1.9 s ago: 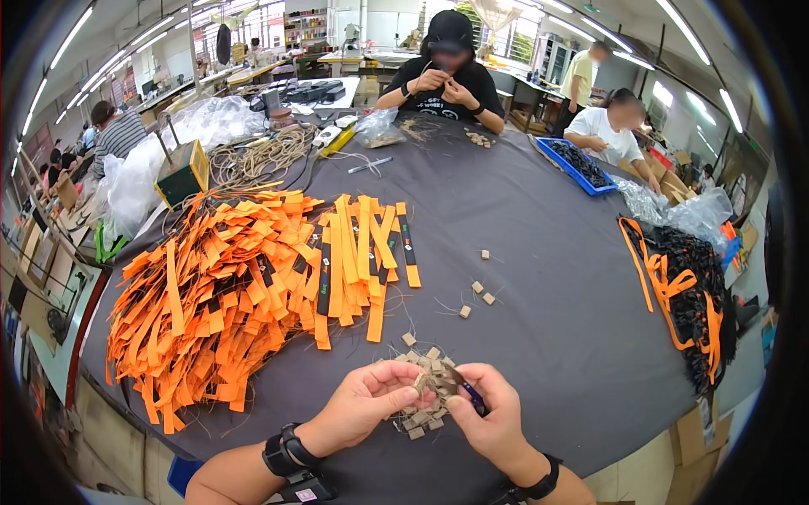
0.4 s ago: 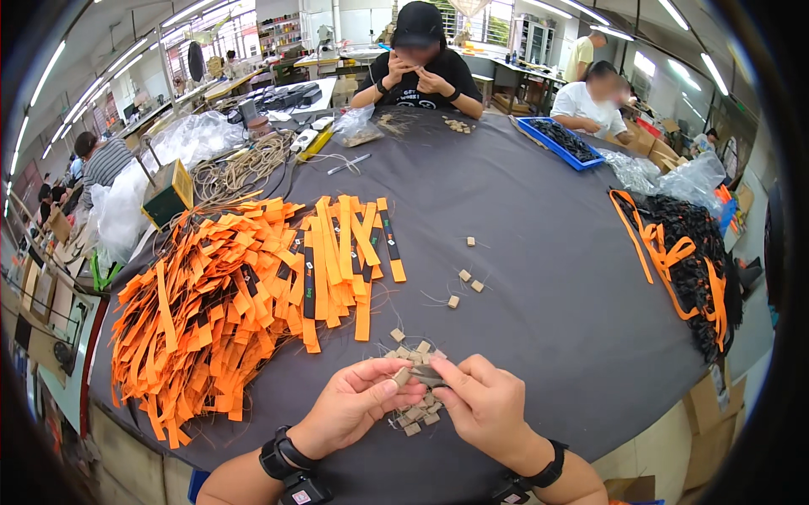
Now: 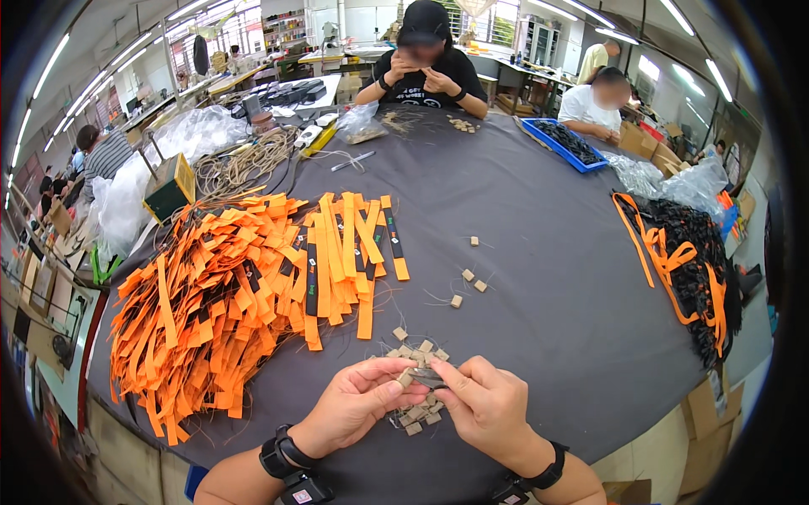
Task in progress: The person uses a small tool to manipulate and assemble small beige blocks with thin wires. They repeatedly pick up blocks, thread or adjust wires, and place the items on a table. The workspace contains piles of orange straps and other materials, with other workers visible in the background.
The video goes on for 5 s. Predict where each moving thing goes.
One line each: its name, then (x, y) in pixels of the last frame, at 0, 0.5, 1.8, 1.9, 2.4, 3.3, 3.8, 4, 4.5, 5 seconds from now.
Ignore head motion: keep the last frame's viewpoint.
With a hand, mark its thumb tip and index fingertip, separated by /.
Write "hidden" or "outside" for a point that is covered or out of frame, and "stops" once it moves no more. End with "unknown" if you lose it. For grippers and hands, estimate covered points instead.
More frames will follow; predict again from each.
blue-handled thread snips: (434, 376) (430, 382) (429, 384) (429, 384) (443, 382) (497, 296) (477, 363) (460, 389) (445, 407) (454, 393)
small beige block with threads: (404, 379) (407, 382) (407, 378) (407, 378) (414, 380) (454, 266) stops
left hand: (396, 383)/(415, 365) (397, 386)/(415, 367) (398, 383)/(414, 363) (397, 384)/(414, 363) (402, 387)/(420, 368) (375, 381)/(378, 375) (390, 405)/(390, 392) (389, 399)/(390, 388) (408, 393)/(422, 386) (402, 394)/(424, 385)
right hand: (438, 393)/(437, 364) (435, 391)/(432, 369) (438, 394)/(434, 372) (437, 395)/(434, 372) (440, 391)/(442, 367) (479, 293)/(477, 297) (457, 369)/(446, 354) (434, 392)/(429, 379) (428, 407)/(419, 384) (429, 397)/(433, 371)

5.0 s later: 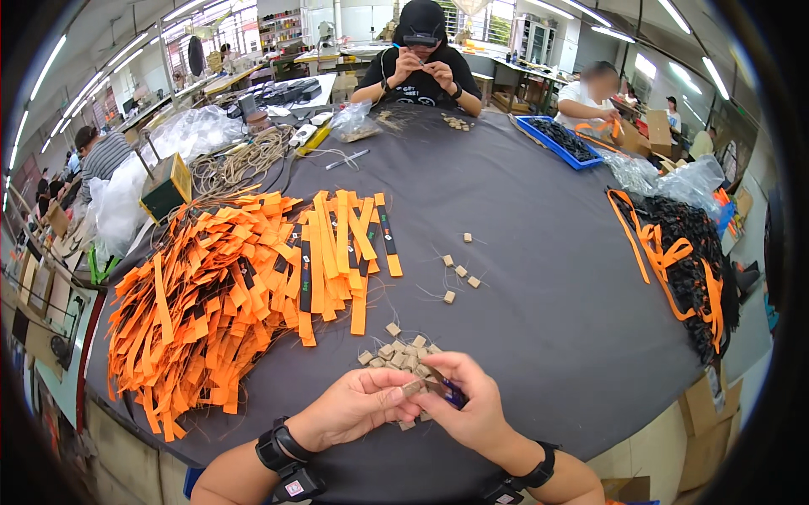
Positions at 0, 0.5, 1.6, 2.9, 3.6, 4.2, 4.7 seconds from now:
blue-handled thread snips: (446, 388) (432, 380) (483, 317) (445, 412) (489, 289) (449, 377) (472, 369)
small beige block with threads: (412, 388) (403, 377) (462, 263) stops
small beige block with threads: hidden hidden hidden (417, 388) (458, 261) stops
left hand: (395, 388)/(416, 380) (387, 381)/(409, 369) (359, 367)/(361, 359) (406, 394)/(412, 380) (346, 384)/(346, 376) (363, 401)/(363, 394) (365, 387)/(366, 381)
right hand: (421, 392)/(425, 366) (430, 392)/(431, 365) (469, 317)/(458, 309) (434, 397)/(423, 384) (465, 308)/(463, 301) (436, 388)/(439, 374) (456, 382)/(459, 376)

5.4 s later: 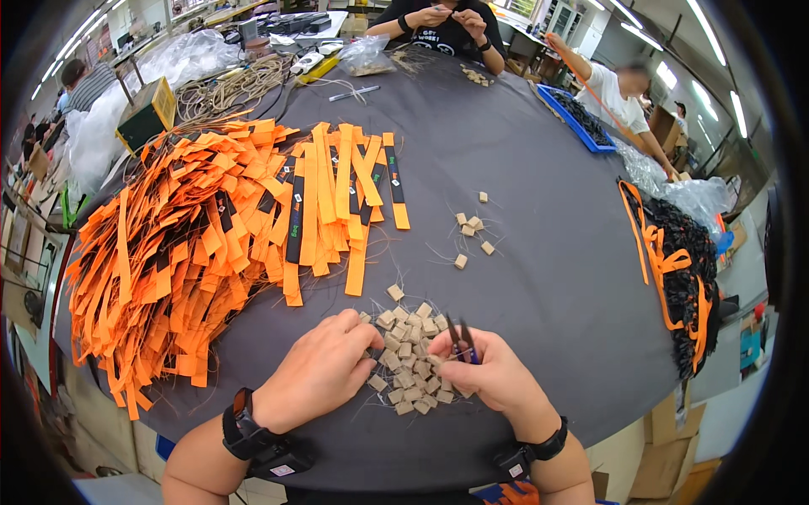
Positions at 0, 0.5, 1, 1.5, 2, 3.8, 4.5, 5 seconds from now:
blue-handled thread snips: (464, 347) (468, 346) (473, 355) (463, 356) (458, 354) (429, 356) stops
small beige block with threads: (435, 361) (422, 362) (424, 364) (415, 363) (411, 361) (396, 350) stops
left hand: (372, 362)/(376, 346) (420, 382)/(419, 355) (412, 377)/(426, 350) (401, 370)/(420, 352) (396, 366)/(416, 353) (379, 352)/(405, 334) (383, 353)/(407, 335) (386, 354)/(409, 336)
right hand: (440, 367)/(431, 353) (432, 372)/(428, 351) (429, 366)/(432, 355) (430, 365)/(428, 361) (439, 361)/(447, 340) (432, 372)/(435, 340) (442, 373)/(445, 343) unknown

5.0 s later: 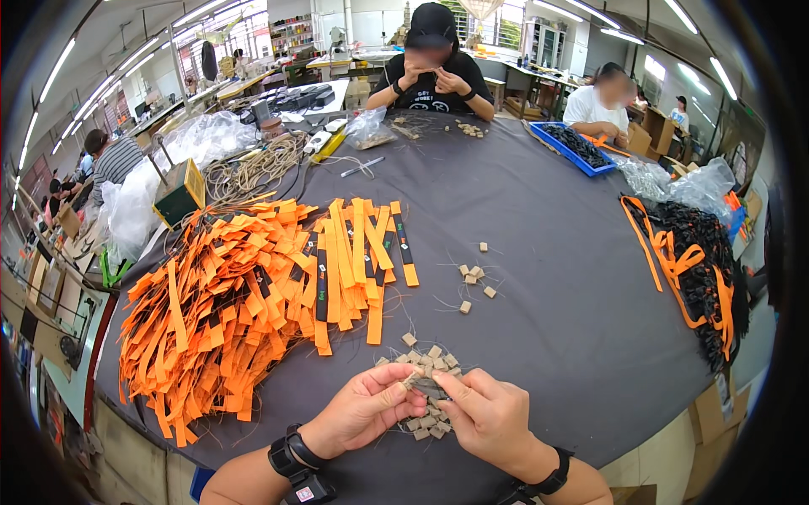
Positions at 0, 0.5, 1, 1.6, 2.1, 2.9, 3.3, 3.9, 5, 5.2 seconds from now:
blue-handled thread snips: (434, 386) (432, 389) (468, 388) (456, 400) (463, 385) (439, 386) (438, 386) (440, 391) stops
small beige block with threads: (411, 380) (412, 378) (417, 386) (424, 403) (424, 391) (414, 383) stops
left hand: (398, 386)/(417, 371) (398, 386)/(417, 371) (415, 398)/(419, 377) (415, 397)/(426, 393) (413, 396)/(429, 379) (407, 389)/(424, 370) stops

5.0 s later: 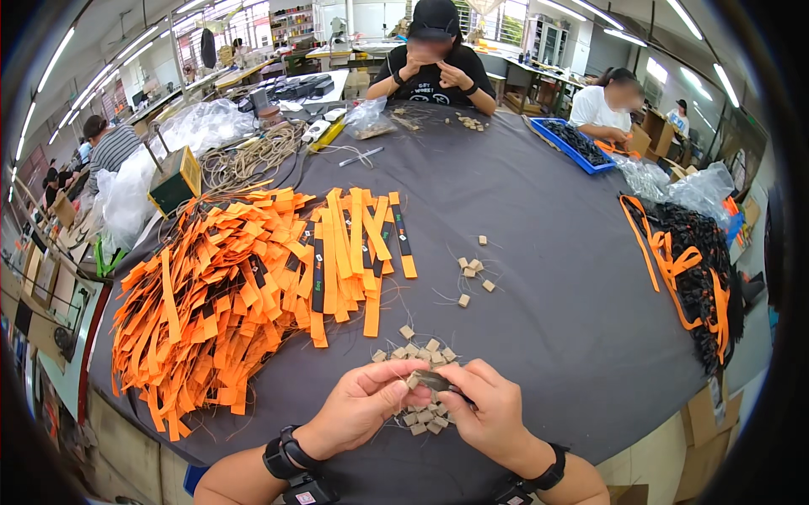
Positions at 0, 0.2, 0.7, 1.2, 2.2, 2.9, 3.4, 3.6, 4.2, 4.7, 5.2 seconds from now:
blue-handled thread snips: (442, 384) (442, 384) (460, 400) (506, 295) (468, 399) (471, 383) (453, 382) (451, 388) stops
small beige block with threads: (412, 380) (412, 382) (426, 399) (459, 253) stops
small beige block with threads: hidden hidden hidden hidden (432, 408) (435, 403) (424, 387) stops
left hand: (402, 385)/(424, 364) (402, 386)/(425, 366) (418, 394)/(431, 369) (360, 355)/(365, 345) (428, 410)/(434, 398) (428, 408)/(440, 387) (413, 392)/(427, 373) stops
right hand: (441, 394)/(444, 369) (440, 394)/(442, 372) (433, 400)/(433, 387) (491, 297)/(485, 283) (438, 404)/(447, 399) (445, 394)/(442, 393) (457, 397)/(458, 371) (455, 399)/(455, 375) (454, 400)/(454, 375) (447, 401)/(448, 379) (454, 403)/(457, 379)

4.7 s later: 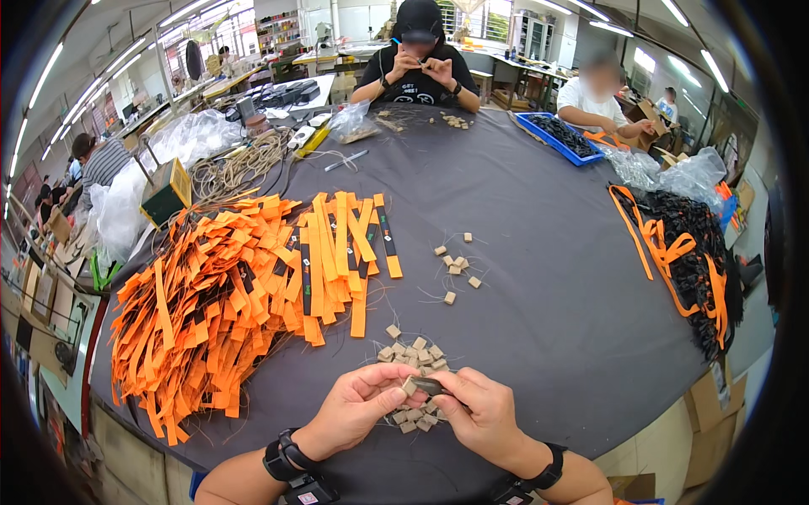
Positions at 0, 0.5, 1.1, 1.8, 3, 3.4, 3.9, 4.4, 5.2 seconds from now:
blue-handled thread snips: (435, 388) (437, 388) (433, 389) (433, 391) (465, 383) (437, 390) (435, 390) (430, 396) (435, 388)
small beige block with threads: (410, 385) (411, 384) (410, 384) (409, 386) (425, 401) (411, 387) stops
left hand: (400, 390)/(415, 372) (401, 391)/(416, 372) (401, 391)/(415, 372) (401, 392)/(417, 372) (414, 407)/(428, 388) (404, 398)/(415, 374) stops
right hand: (434, 398)/(435, 376) (442, 399)/(443, 376) (438, 400)/(438, 378) (434, 403)/(438, 381) (434, 392)/(431, 396) (438, 402)/(442, 378) (439, 402)/(442, 381) (430, 406)/(432, 385) (441, 397)/(445, 378)

